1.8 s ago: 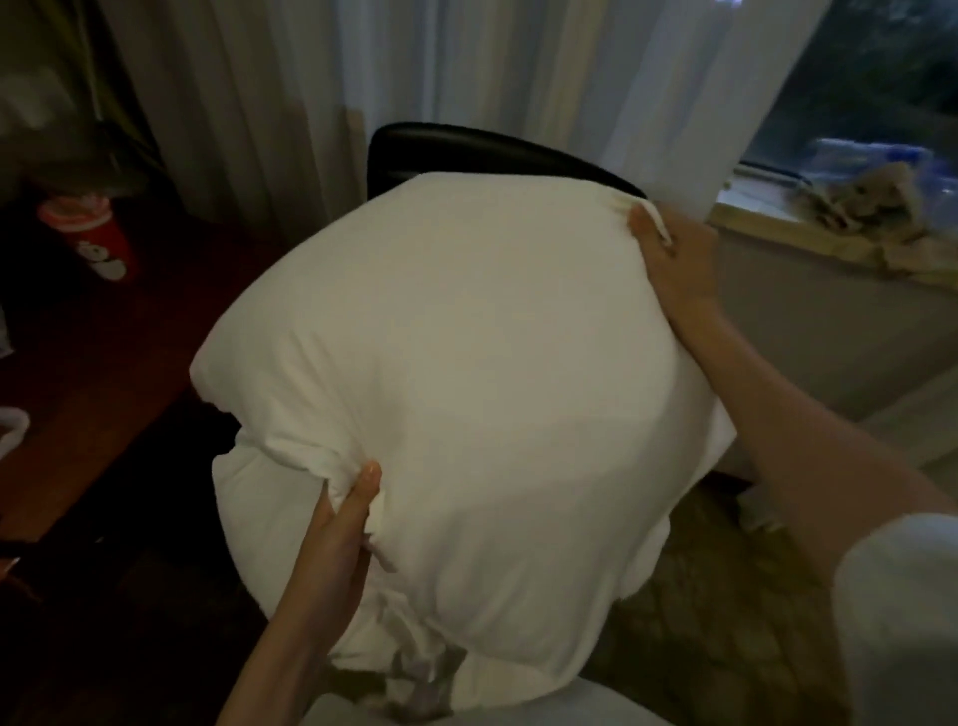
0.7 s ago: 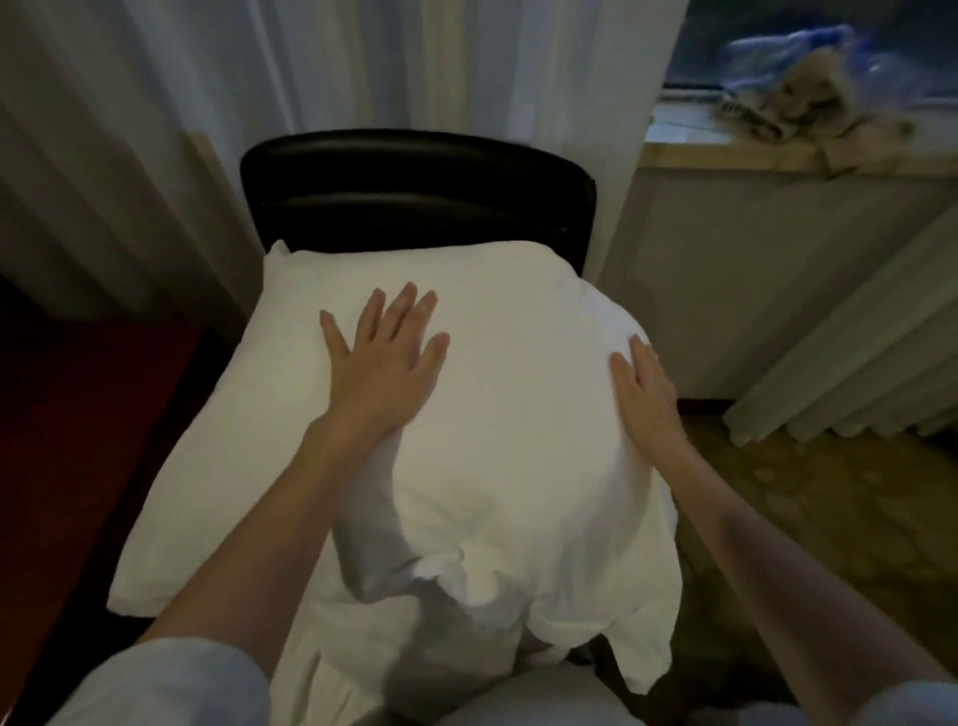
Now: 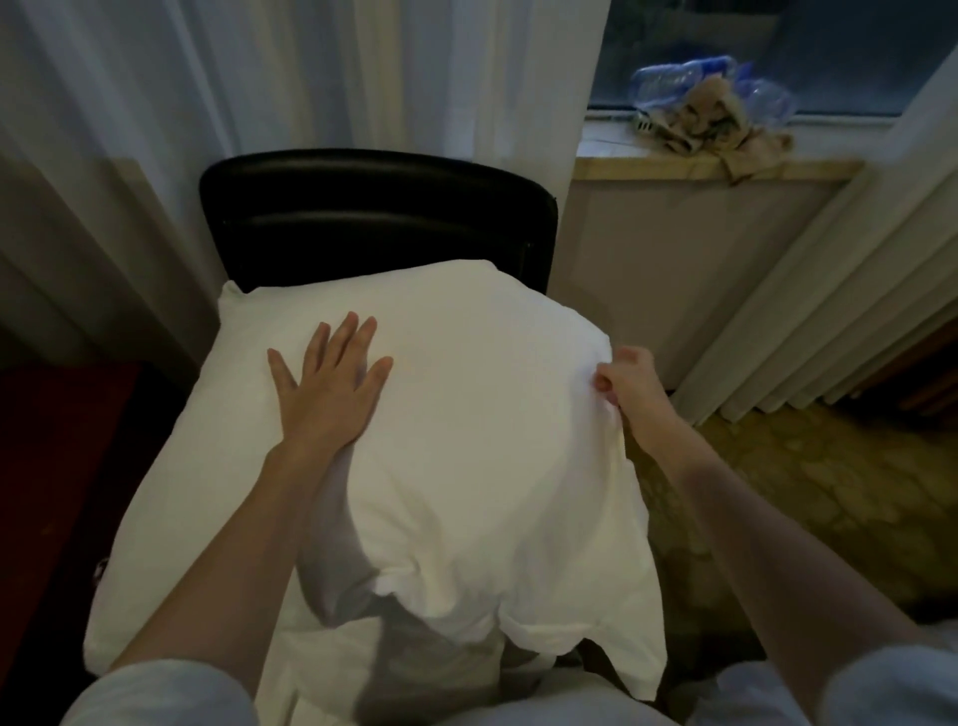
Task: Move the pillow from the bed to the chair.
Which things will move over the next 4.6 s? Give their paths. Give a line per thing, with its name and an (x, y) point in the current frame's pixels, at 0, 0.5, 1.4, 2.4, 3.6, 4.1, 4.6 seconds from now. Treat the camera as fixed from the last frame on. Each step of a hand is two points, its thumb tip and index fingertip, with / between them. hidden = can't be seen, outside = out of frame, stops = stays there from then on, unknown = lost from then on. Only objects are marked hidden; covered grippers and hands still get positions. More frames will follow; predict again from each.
white pillow: (392, 449) (417, 456) (404, 448) (650, 436) hidden hidden hidden
left hand: (380, 356)/(366, 316) (369, 359)/(353, 320) (406, 371)/(391, 330) (902, 524)/(882, 505) (935, 422)/(925, 434) outside outside
right hand: (599, 373)/(614, 357) (615, 389)/(604, 410) (608, 453)/(614, 417) outside outside outside outside

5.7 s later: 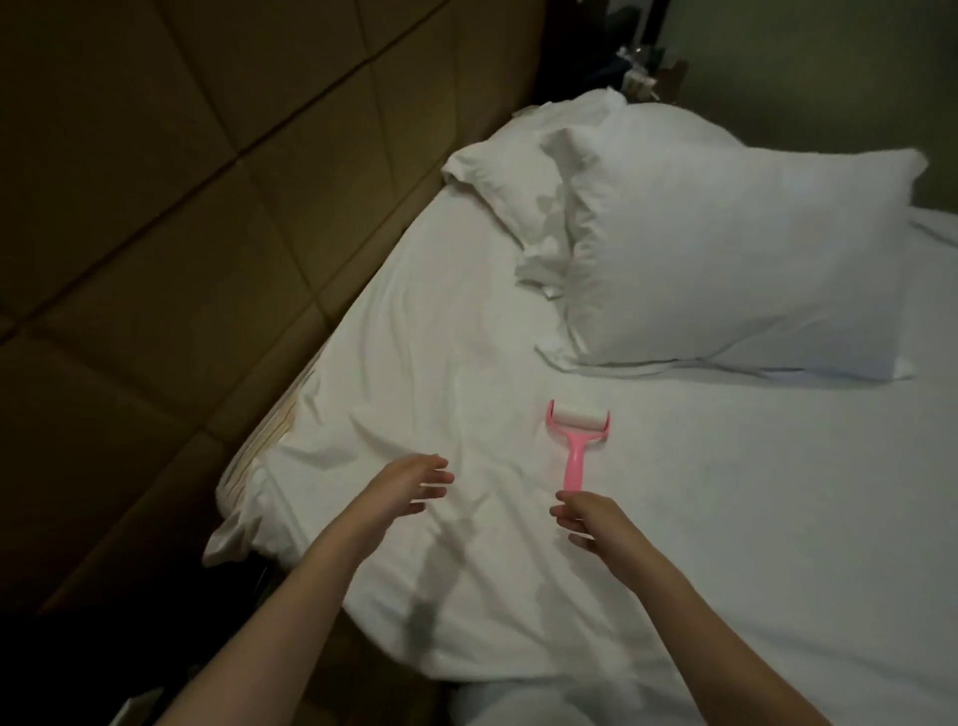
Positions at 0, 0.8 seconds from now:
white pillow: (733, 262) (728, 230)
left hand: (440, 457)/(452, 467) (696, 219)/(698, 178)
right hand: (561, 497)/(553, 500) (762, 303)/(735, 356)

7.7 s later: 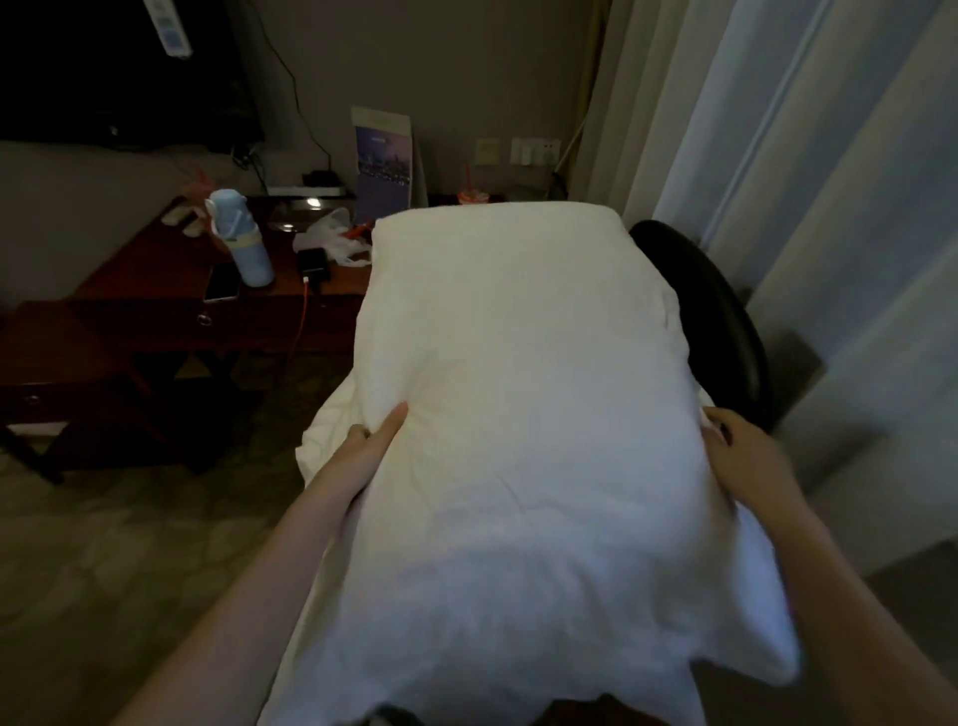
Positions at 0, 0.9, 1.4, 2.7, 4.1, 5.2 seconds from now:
white pillow: (531, 449) (509, 426) (514, 411) (504, 350) hidden hidden
left hand: (402, 397)/(370, 424) (318, 431)/(311, 427) (408, 336)/(361, 314) (393, 325)/(376, 324) outside outside
right hand: (703, 428)/(705, 411) (441, 326)/(454, 283) (612, 283)/(663, 320) (468, 230)/(473, 225) outside unknown

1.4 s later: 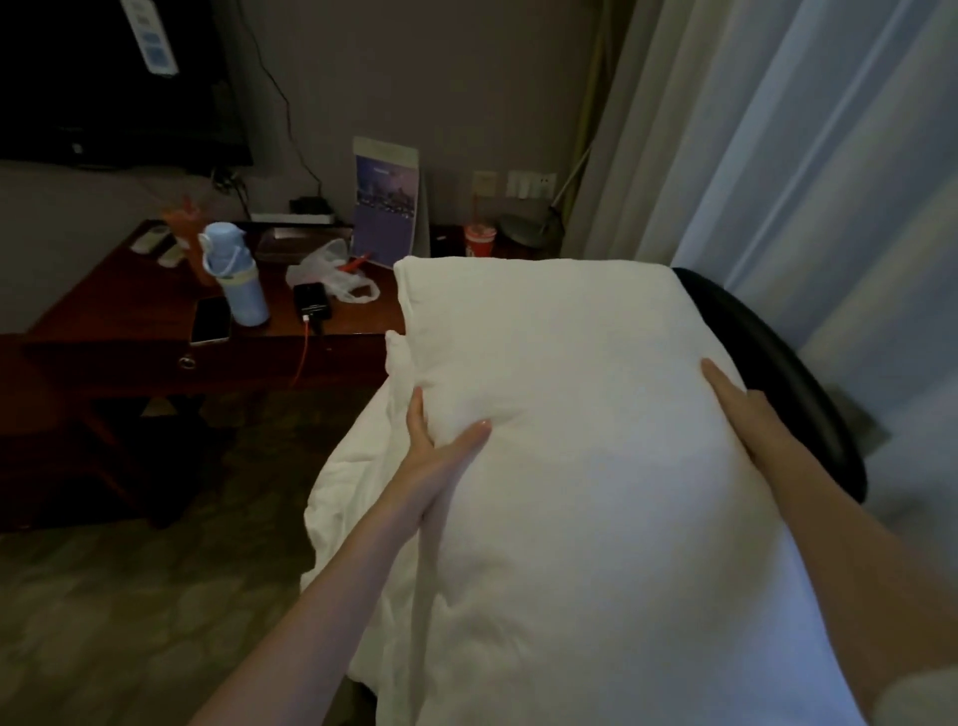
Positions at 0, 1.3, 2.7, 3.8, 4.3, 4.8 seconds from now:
white pillow: (599, 494) (578, 426) hidden hidden hidden hidden
left hand: (489, 418)/(419, 385) (456, 397)/(427, 391) outside unknown
right hand: (697, 354)/(730, 385) (532, 292)/(530, 283) outside unknown

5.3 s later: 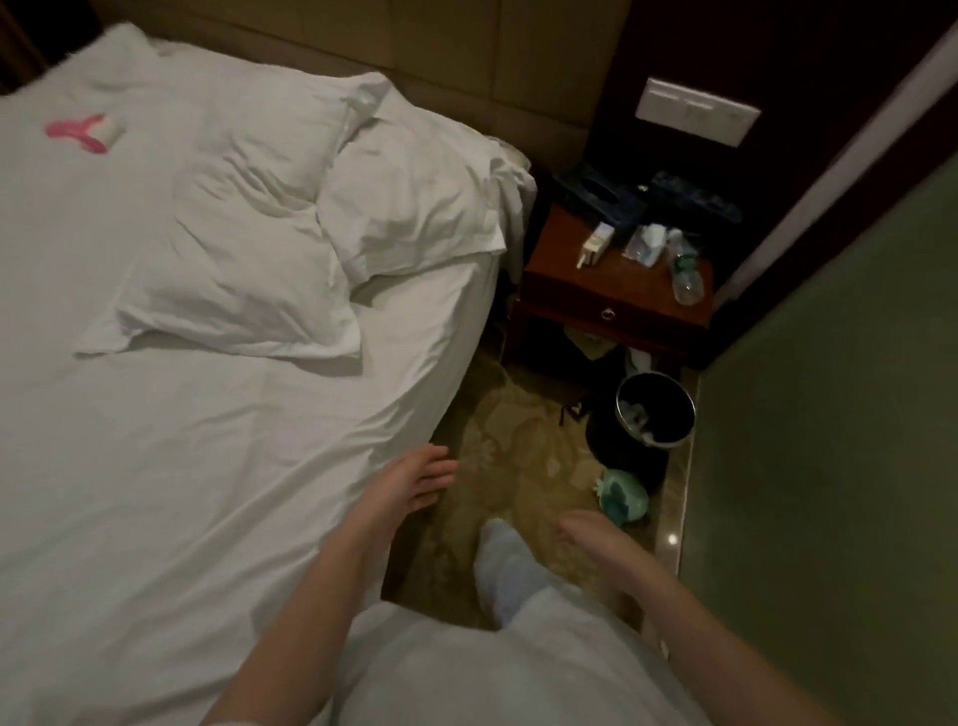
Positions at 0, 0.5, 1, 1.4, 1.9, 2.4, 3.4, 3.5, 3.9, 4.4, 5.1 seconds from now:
white pillow: (247, 217) (247, 217) (247, 217) (272, 191) (286, 247) (267, 241) (218, 325) (223, 382) (220, 636) outside hidden
left hand: (431, 449)/(450, 453) (362, 342)/(376, 347) (328, 177)/(339, 184) (283, 184)/(286, 194) (208, 181)/(174, 201) (187, 160)/(170, 186) (52, 247)/(17, 340) (88, 387)/(44, 477) outside unknown
right hand: (550, 517)/(543, 530) (434, 254)/(431, 268) (390, 180)/(385, 191) (302, 168)/(307, 174) (304, 193)/(303, 206) (293, 188)/(307, 224) (163, 71)/(89, 32) (138, 139)/(63, 103) outside outside unknown

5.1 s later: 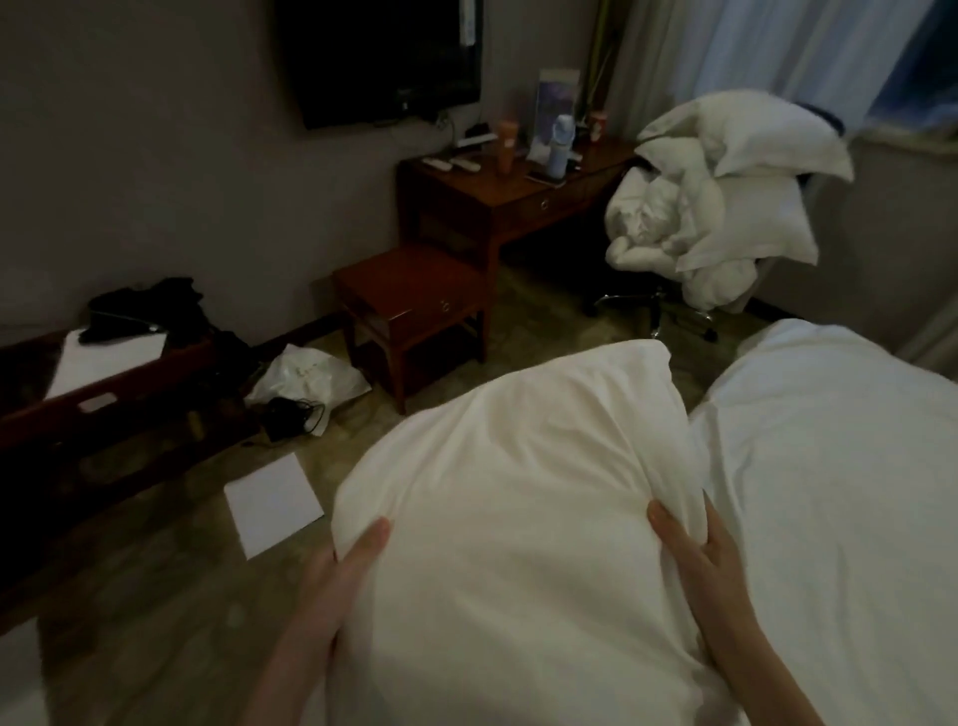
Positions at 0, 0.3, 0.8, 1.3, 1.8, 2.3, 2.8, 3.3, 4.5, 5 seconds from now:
white pillow: (516, 546) (487, 481) (512, 345) (544, 279) (588, 215) (698, 94) (747, 45) (733, 85) (747, 100) (742, 94)
left hand: (382, 508)/(360, 514) (391, 406)/(382, 413) (456, 296)/(450, 311) (508, 240)/(502, 254) (561, 185)/(561, 195) (661, 78)/(665, 74) (724, 52)/(722, 44) (750, 70)/(748, 66) (760, 74)/(768, 70) (760, 103)/(754, 112)
right hand: (650, 501)/(661, 471) (599, 425)/(619, 410) (601, 334)/(625, 324) (606, 276)/(632, 279) (649, 210)/(669, 206) (761, 76)/(785, 67) outside (775, 67)/(778, 68) (839, 89)/(855, 89) (777, 118)/(792, 123)

